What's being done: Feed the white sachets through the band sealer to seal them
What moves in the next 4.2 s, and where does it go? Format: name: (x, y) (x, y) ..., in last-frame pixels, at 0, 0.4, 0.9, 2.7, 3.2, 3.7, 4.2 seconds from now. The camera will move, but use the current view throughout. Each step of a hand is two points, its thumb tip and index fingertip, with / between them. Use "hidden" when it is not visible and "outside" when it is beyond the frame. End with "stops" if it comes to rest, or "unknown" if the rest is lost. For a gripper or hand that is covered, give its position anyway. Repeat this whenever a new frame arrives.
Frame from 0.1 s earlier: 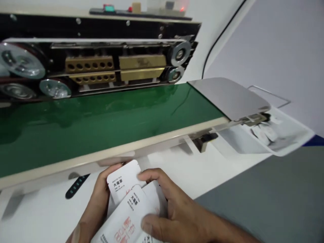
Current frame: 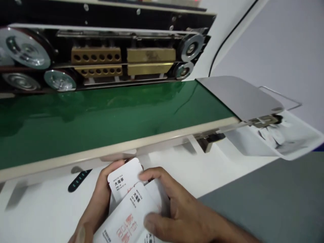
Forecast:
stack of white sachets: (132, 204) (132, 206) (130, 198) hidden hidden (126, 190) (122, 193)
white sachet with red print: (127, 221) (138, 206) (129, 193) (220, 75) (207, 70) (180, 72) (180, 72)
white sachet with red print: hidden hidden hidden hidden hidden (134, 199) (136, 183)
left hand: (119, 169)/(129, 171) (120, 199)/(126, 174) (114, 180)/(135, 175) unknown
right hand: (152, 231)/(144, 181) (141, 219)/(143, 170) (138, 205)/(146, 157) (222, 72)/(241, 45) (202, 66)/(210, 53) (151, 189)/(161, 164) (141, 186)/(146, 158)

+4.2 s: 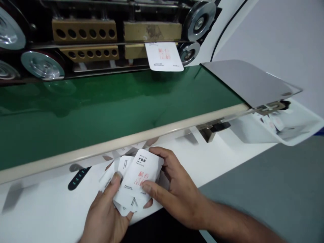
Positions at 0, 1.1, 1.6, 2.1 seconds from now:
stack of white sachets: (127, 187) hidden hidden (133, 186)
white sachet with red print: (140, 178) (283, 46) (224, 46) (200, 43)
right hand: (147, 181)/(150, 151) (300, 31)/(309, 24) (227, 43)/(240, 25) (172, 163)/(189, 147)

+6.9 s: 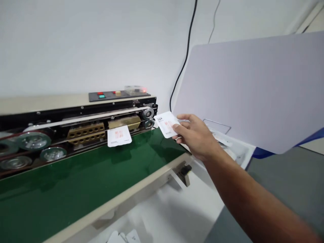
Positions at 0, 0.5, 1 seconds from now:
white sachet with red print: (168, 124) (160, 122) (142, 133)
right hand: (172, 126)/(176, 120) (162, 121)/(162, 118) outside/(126, 214)

